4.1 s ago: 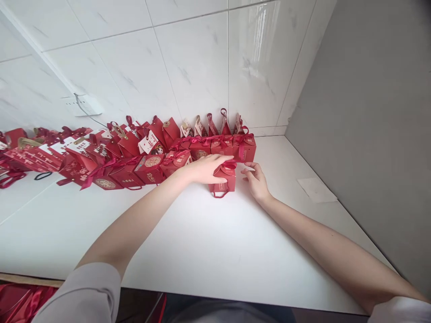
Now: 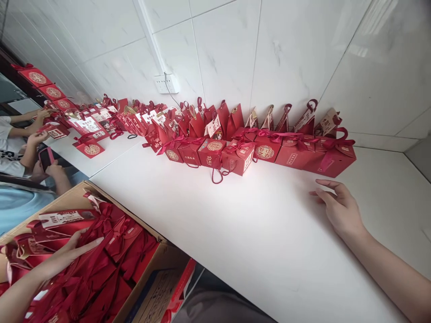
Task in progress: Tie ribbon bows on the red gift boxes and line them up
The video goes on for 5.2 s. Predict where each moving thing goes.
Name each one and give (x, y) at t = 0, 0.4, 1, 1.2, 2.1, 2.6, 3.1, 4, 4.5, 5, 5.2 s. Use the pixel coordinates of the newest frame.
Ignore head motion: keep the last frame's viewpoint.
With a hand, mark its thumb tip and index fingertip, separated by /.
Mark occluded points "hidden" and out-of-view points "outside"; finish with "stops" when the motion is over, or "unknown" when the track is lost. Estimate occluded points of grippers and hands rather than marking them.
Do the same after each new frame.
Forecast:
red gift box with ribbon: (238, 157) (238, 157) (255, 166) (264, 171) (263, 176) (262, 187) (261, 205) (256, 200) (259, 203) (260, 206) (262, 207)
right hand: (316, 189)/(318, 182) (316, 187)/(319, 180) (314, 185)/(316, 179) (314, 185)/(316, 179) (315, 152)/(310, 147) (290, 172)/(290, 163) (286, 190)/(280, 187) (269, 213)/(263, 205) (266, 229)/(262, 233) (267, 246)/(284, 248) (273, 240)/(290, 254)

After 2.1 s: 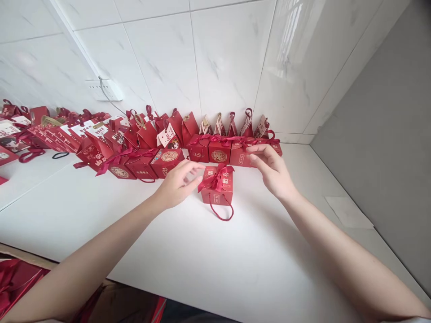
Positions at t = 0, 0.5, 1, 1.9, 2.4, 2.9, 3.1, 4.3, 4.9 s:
red gift box with ribbon: (218, 185) (220, 195) (219, 215) (214, 210) (216, 213) (218, 215) (220, 216) stops
left hand: (202, 178)/(206, 171) (202, 172)/(205, 161) (206, 205)/(216, 191) (204, 236)/(195, 244) (206, 245)/(200, 238) (210, 207)/(214, 207) (212, 208)/(214, 208) (208, 214)/(204, 214) (213, 205)/(205, 219)
right hand: (250, 158)/(248, 154) (237, 177)/(236, 169) (233, 197)/(229, 194) (222, 223)/(217, 216) (221, 241)/(219, 246) (222, 260)/(238, 256) (228, 250)/(244, 260) (233, 192)/(233, 199) (232, 203)/(233, 201)

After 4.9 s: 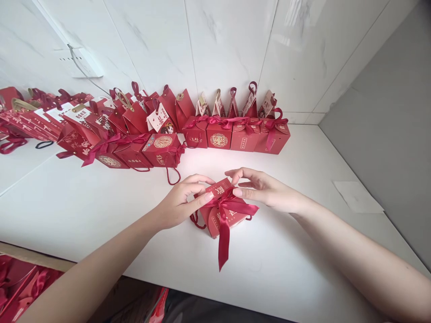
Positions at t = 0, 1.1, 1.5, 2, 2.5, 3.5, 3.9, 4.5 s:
red gift box with ribbon: (222, 208) (223, 211) (224, 211) (223, 206) (224, 206) (238, 196) (237, 196) (243, 202)
left hand: (212, 196)/(204, 211) (220, 219)/(220, 213) (220, 220)/(217, 213) (220, 200)/(221, 192) (220, 204)/(219, 201) (245, 181)/(233, 182) (223, 167)/(221, 170) (230, 142)/(227, 154)
right hand: (234, 194)/(234, 191) (232, 200)/(247, 208) (231, 195)/(247, 205) (244, 203)/(262, 209) (252, 217)/(265, 225) (295, 157)/(274, 149) (252, 193)/(245, 193) (248, 206)/(231, 199)

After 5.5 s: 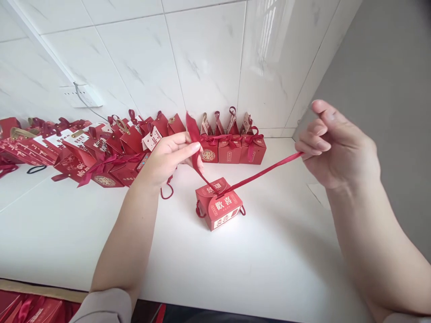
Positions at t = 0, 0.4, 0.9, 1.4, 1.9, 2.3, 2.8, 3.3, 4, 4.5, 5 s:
red gift box with ribbon: (220, 204) (216, 208) (218, 213) (217, 211) (218, 210) (214, 206) (229, 213) (232, 214) (232, 217) stops
left hand: (202, 145)/(201, 152) (235, 159)/(236, 168) (265, 185)/(262, 197) (265, 186)/(261, 201) (256, 178)/(241, 196) (228, 149)/(221, 171) (219, 148)/(215, 163) (240, 166)/(231, 183) (245, 177)/(223, 182) stops
right hand: (320, 115)/(318, 106) (262, 160)/(252, 128) (258, 164)/(264, 122) (273, 152)/(258, 126) (260, 155)/(253, 162) (221, 208)/(226, 155) (241, 220)/(224, 172) (242, 199)/(244, 210) (238, 202)/(240, 205) (238, 206)/(240, 208) (247, 210)/(244, 210)

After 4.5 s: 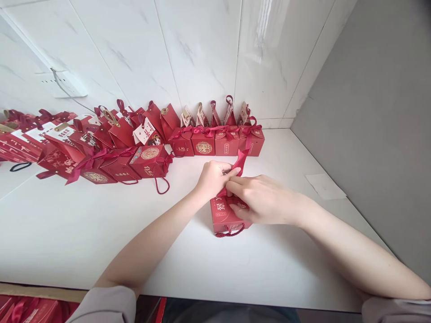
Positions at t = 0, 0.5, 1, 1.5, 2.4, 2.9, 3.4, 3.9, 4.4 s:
right hand: (236, 200)/(238, 202) (245, 203)/(242, 204) (243, 204)/(247, 208) (255, 204)/(256, 204) (245, 165)/(239, 167) (250, 160)/(251, 175) (257, 132)/(257, 157) (252, 102)/(253, 141) (266, 86)/(265, 123)

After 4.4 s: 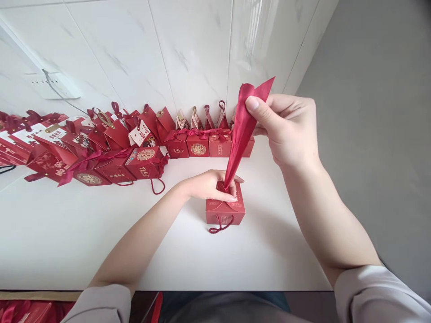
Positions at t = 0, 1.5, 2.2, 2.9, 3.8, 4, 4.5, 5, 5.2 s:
red gift box with ribbon: (225, 204) (219, 190) (215, 190) (214, 193) (219, 191) (220, 191) (227, 197) (232, 199) (232, 199)
left hand: (237, 200)/(236, 197) (191, 153)/(190, 159) (181, 160)/(179, 166) (183, 168)/(182, 171) (204, 180)/(201, 181) (210, 186)/(212, 186) (224, 193)/(218, 184) (222, 192)/(222, 192) (222, 189)/(222, 194)
right hand: (249, 97)/(250, 127) (263, 134)/(257, 144) (257, 142)/(254, 152) (251, 150)/(252, 158) (237, 180)/(237, 180) (235, 181)/(235, 184) (234, 184)/(238, 187) (241, 193)/(235, 193) (239, 191)/(235, 193)

